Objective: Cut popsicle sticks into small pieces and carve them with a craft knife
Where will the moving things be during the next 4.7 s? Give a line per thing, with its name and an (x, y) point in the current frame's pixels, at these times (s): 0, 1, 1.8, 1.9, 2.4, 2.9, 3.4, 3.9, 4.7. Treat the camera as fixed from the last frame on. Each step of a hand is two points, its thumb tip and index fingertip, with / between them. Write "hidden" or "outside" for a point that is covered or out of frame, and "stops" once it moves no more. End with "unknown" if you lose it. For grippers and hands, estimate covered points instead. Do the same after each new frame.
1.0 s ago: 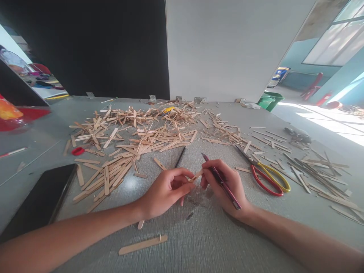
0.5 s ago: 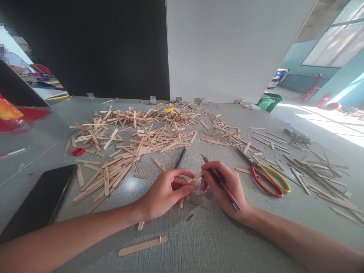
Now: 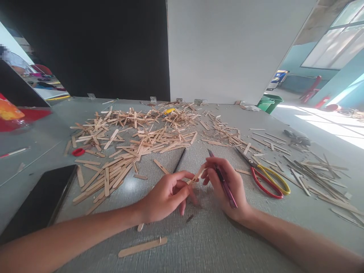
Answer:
dark red pen-shaped tool: (222, 180) (215, 200) (218, 191) (218, 191) (218, 194) (219, 200) (216, 201) stops
wooden popsicle stick: (195, 177) (185, 166) (182, 181) (179, 184) (183, 169) (186, 172) stops
left hand: (195, 184)/(195, 183) (190, 176)/(188, 166) (185, 168)/(181, 176) (183, 165)/(180, 174) (192, 175)/(193, 176) (194, 180)/(193, 170) (192, 183)/(194, 175) (192, 184)/(193, 176) (194, 181)/(194, 175)
right hand: (208, 170)/(206, 164) (202, 191)/(197, 188) (202, 178)/(200, 168) (203, 179)/(201, 169) (201, 182)/(196, 177) (201, 189)/(195, 186) (200, 192)/(192, 187) (198, 192)/(190, 192) (198, 192)/(191, 192)

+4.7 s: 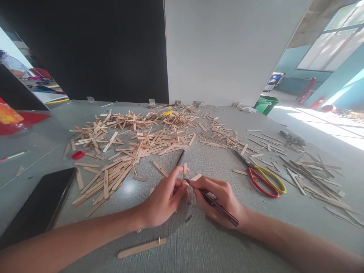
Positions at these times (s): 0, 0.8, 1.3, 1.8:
dark red pen-shaped tool: (212, 202) (215, 199) (198, 197) (198, 197)
wooden popsicle stick: (185, 176) (183, 172) (184, 167) (190, 165)
left hand: (192, 182)/(192, 176) (191, 178)/(189, 174) (188, 174)/(187, 172) (190, 164)/(187, 169)
right hand: (196, 193)/(189, 193) (200, 188)/(191, 181) (225, 178)/(206, 166) unknown

